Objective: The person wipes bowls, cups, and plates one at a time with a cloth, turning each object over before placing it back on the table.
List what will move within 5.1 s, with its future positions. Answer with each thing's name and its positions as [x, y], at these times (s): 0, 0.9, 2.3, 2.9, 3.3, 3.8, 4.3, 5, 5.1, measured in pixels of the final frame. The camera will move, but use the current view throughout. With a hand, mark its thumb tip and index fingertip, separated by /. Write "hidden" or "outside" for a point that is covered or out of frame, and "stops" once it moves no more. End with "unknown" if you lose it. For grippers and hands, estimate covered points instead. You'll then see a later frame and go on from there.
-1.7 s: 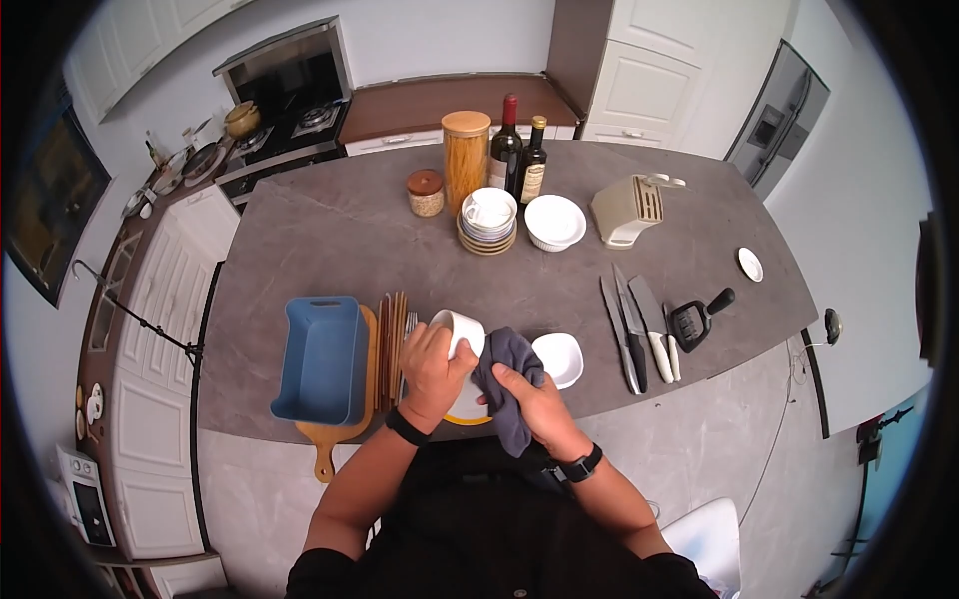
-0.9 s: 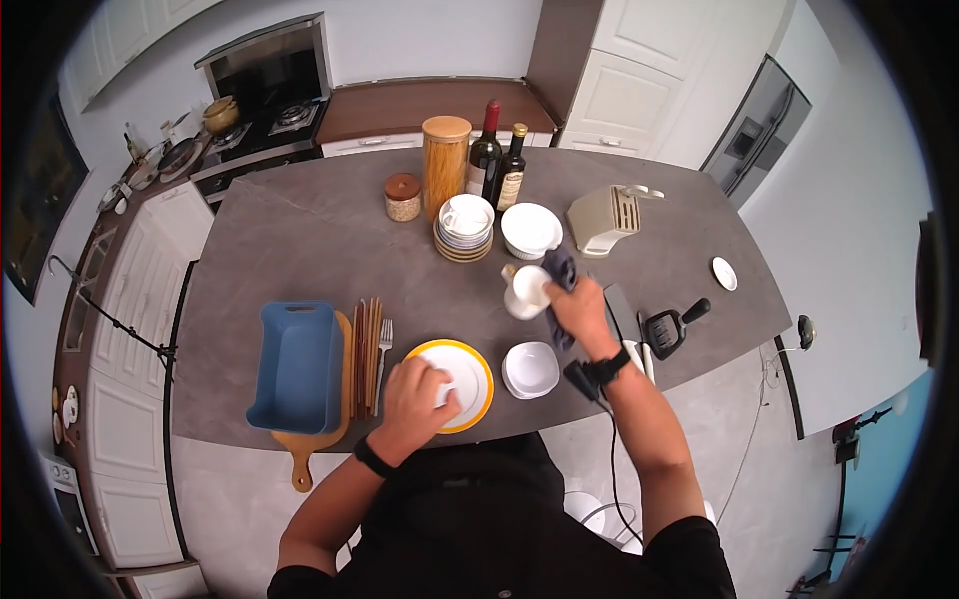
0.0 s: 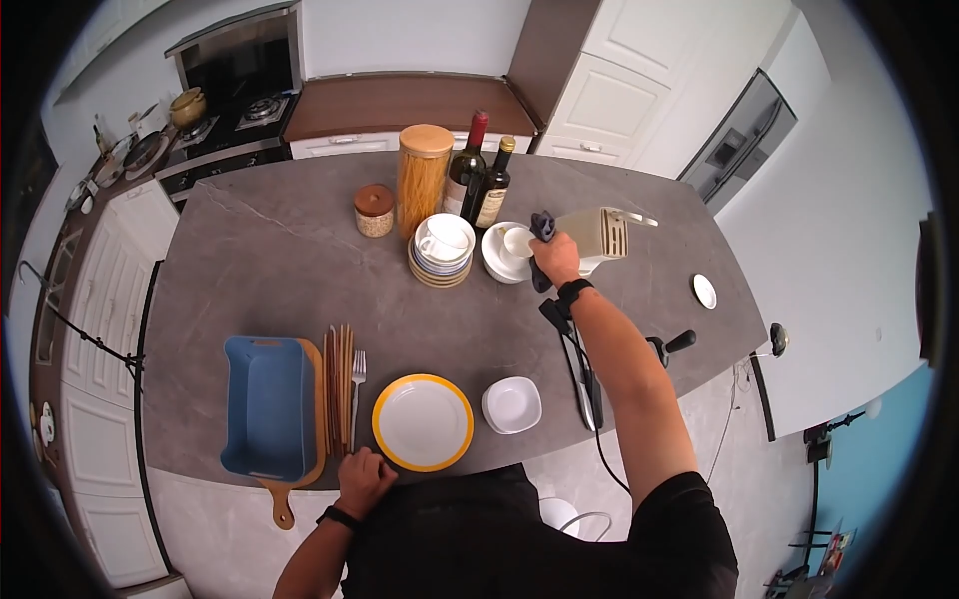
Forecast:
gray cloth: [542, 231] [571, 362] [494, 397] [488, 402] [490, 410] [490, 412] [522, 375] [445, 427] [466, 413]
small white square bowl: [511, 404] [511, 404] [511, 404] [511, 404] [511, 404] [508, 401] [510, 382] [424, 421] [438, 433]
left hand: [385, 465]/[378, 467] [386, 465]/[379, 467] [387, 463]/[380, 461] [386, 464]/[379, 461] [389, 463]/[379, 461] [386, 467]/[378, 469] [455, 452]/[441, 445] [411, 425]/[436, 411] [441, 450]/[415, 413]
right hand: [533, 241]/[545, 242] [558, 364]/[565, 370] [508, 417]/[512, 397] [500, 427]/[501, 405] [510, 444]/[502, 413] [509, 438]/[506, 413] [513, 405]/[523, 382] [433, 458]/[436, 428] [450, 439]/[446, 420]

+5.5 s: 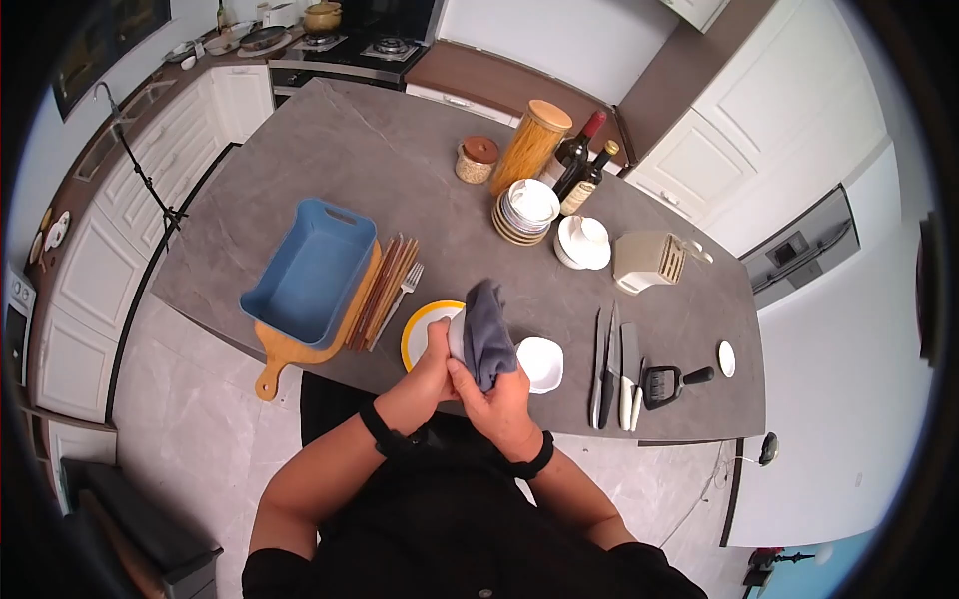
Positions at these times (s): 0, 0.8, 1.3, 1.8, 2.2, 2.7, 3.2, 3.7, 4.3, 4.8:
gray cloth: [487, 332] [511, 322] [513, 328] [455, 332] [457, 317] [492, 315] [496, 327] [453, 340] [489, 370] [535, 365]
small white square bowl: [460, 338] [465, 355] [459, 369] [449, 364] [472, 365] [463, 348] [472, 361] [496, 377] [459, 346] [489, 373]
left hand: [444, 314]/[487, 342] [430, 321]/[444, 340] [439, 331]/[455, 355] [455, 350]/[454, 344] [480, 407]/[470, 397] [487, 386]/[479, 377] [490, 401]/[480, 388] [493, 424]/[492, 397] [462, 371]/[454, 357] [484, 409]/[487, 395]
right hand: [456, 363]/[480, 330] [490, 341]/[485, 324] [508, 337]/[502, 327] [447, 360]/[453, 328] [494, 327]/[464, 333] [492, 346]/[475, 337] [495, 349]/[481, 343] [506, 356]/[471, 354] [480, 375]/[470, 390] [522, 370]/[534, 390]

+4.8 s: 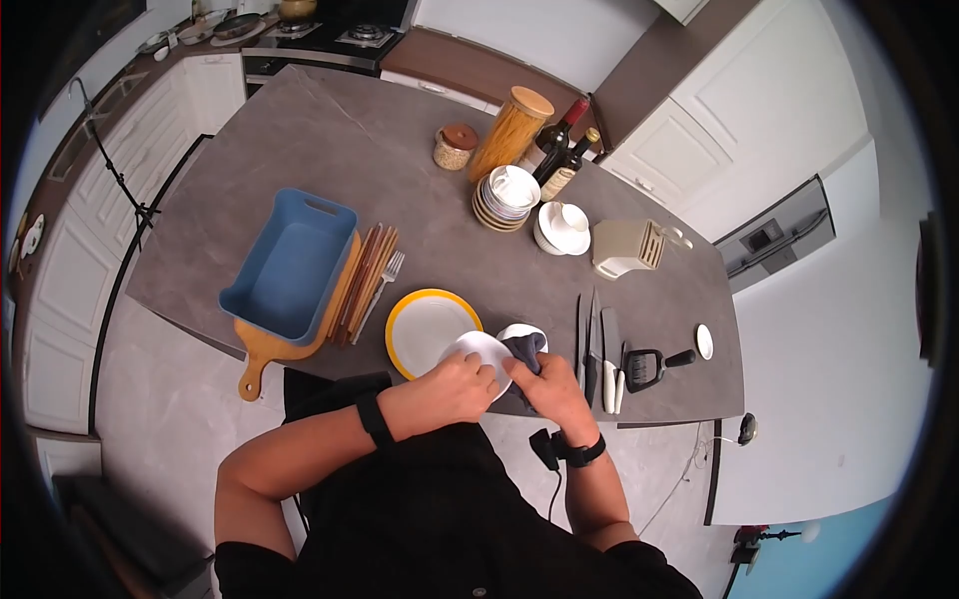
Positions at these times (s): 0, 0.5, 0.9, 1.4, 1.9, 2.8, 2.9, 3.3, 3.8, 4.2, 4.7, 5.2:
gray cloth: [524, 352] [582, 298] [576, 299] [571, 314] [509, 361] [425, 335] [419, 344] [495, 335] [490, 343] [452, 354] [498, 346] [513, 353]
small white square bowl: [479, 362] [551, 280] stops
small white square bowl: [521, 335] [521, 335] [521, 335] [521, 335] [528, 345] [429, 316] [413, 311] [452, 335] [450, 341] [431, 345] [466, 345] [475, 372]
left hand: [475, 399]/[478, 384] [395, 368]/[388, 354] [381, 375]/[375, 367] [384, 378]/[376, 369] [385, 381]/[377, 376] [396, 312]/[439, 316] [393, 303]/[444, 322] [455, 352]/[433, 309] [443, 345]/[434, 318] [427, 312]/[454, 330] [449, 333]/[450, 331] [446, 335]/[448, 360]
right hand: [512, 358]/[523, 377] [570, 288]/[575, 302] [562, 290]/[574, 308] [553, 325]/[570, 323] [525, 388]/[524, 367] [406, 372]/[422, 330] [405, 383]/[418, 340] [462, 349]/[456, 336] [457, 358]/[454, 352] [427, 387]/[447, 348] [455, 372]/[465, 335] [497, 371]/[479, 341]

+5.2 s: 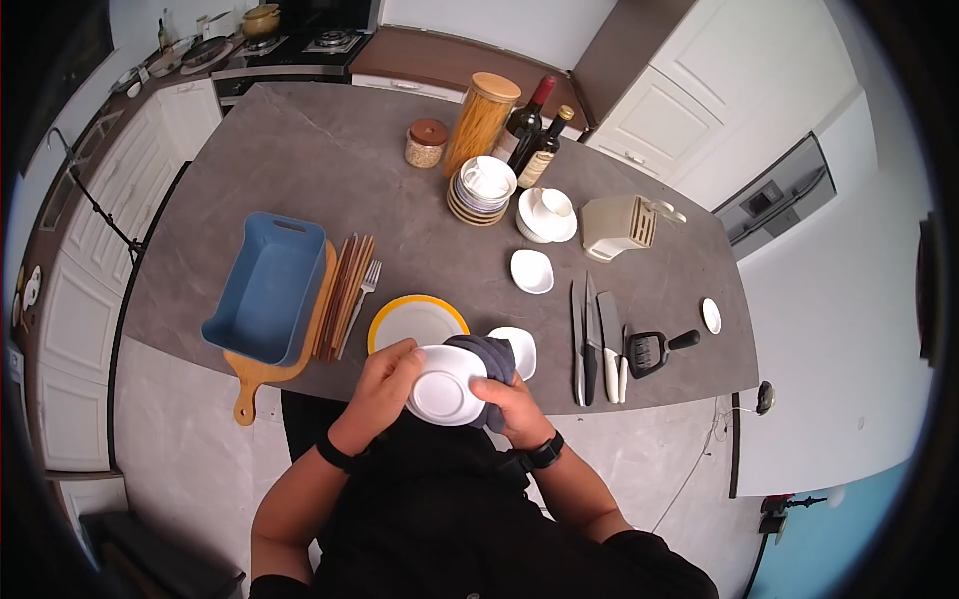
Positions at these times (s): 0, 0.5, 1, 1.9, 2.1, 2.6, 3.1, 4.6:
gray cloth: [489, 359] [461, 341] [439, 323] [437, 347] [459, 344] [421, 345] [508, 366] [574, 282]
small white square bowl: [445, 385] [413, 360] [422, 359] [458, 394] [449, 381] [457, 365] [455, 372] [530, 266]
left hand: [414, 348]/[421, 373] [399, 343]/[409, 353] [436, 391]/[425, 392] [457, 437]/[452, 420] [465, 421]/[457, 407] [467, 408]/[463, 392] [452, 409]/[455, 400] [375, 373]/[369, 370]
right hand: [470, 382]/[453, 349] [441, 378]/[446, 345] [446, 333]/[418, 332] [469, 349]/[432, 351] [470, 354]/[441, 352] [482, 355]/[449, 351] [482, 379]/[491, 388] [552, 282]/[565, 299]

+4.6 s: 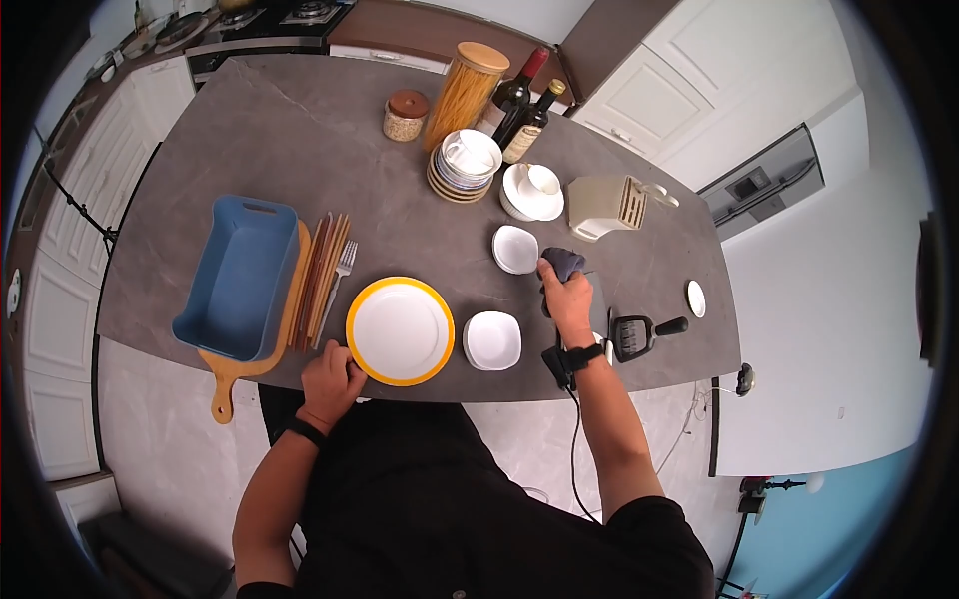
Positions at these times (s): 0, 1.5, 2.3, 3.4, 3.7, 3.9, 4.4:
gray cloth: [562, 265] [486, 363] [473, 326] [542, 251] [546, 249] [555, 249] [555, 253]
small white square bowl: [491, 340] [490, 340] [430, 348] [384, 356] [386, 357] stops
left hand: [353, 363]/[347, 361] [402, 380]/[398, 375] [455, 368]/[420, 299] [358, 336]/[384, 330] [361, 338]/[386, 332] stops
right hand: [538, 265]/[552, 282] [504, 372]/[495, 358] [441, 345]/[440, 327] [526, 261]/[544, 259] [530, 258]/[545, 257] [536, 258]/[552, 259] [539, 258]/[558, 262]

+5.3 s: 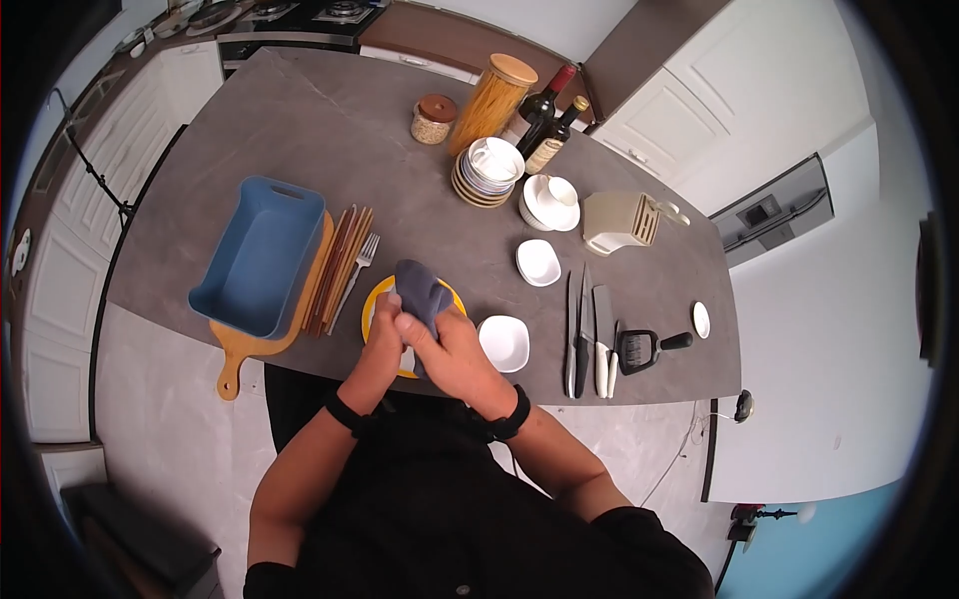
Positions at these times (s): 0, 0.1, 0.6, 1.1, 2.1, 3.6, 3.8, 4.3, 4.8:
gray cloth: [421, 294] [413, 313] [473, 321] [459, 330] [476, 333] [421, 327] [441, 319] [406, 334] [500, 346]
small white square bowl: [403, 338] [394, 325] [435, 319] [421, 327] [430, 366] [461, 378] [454, 365] [463, 354] [420, 326]
left hand: [392, 295]/[414, 295] [384, 290]/[420, 295] [422, 330]/[407, 287] [401, 316]/[406, 302] [412, 325]/[428, 348] [461, 426]/[463, 402] [461, 410]/[457, 386] [461, 403]/[461, 380] [429, 376]/[423, 359]
right hand: [402, 323]/[406, 310] [396, 352]/[409, 319] [436, 348]/[431, 329] [427, 345]/[424, 338] [468, 330]/[447, 326] [465, 323]/[422, 329] [471, 327]/[435, 330] [468, 342]/[440, 338] [505, 343]/[486, 341]

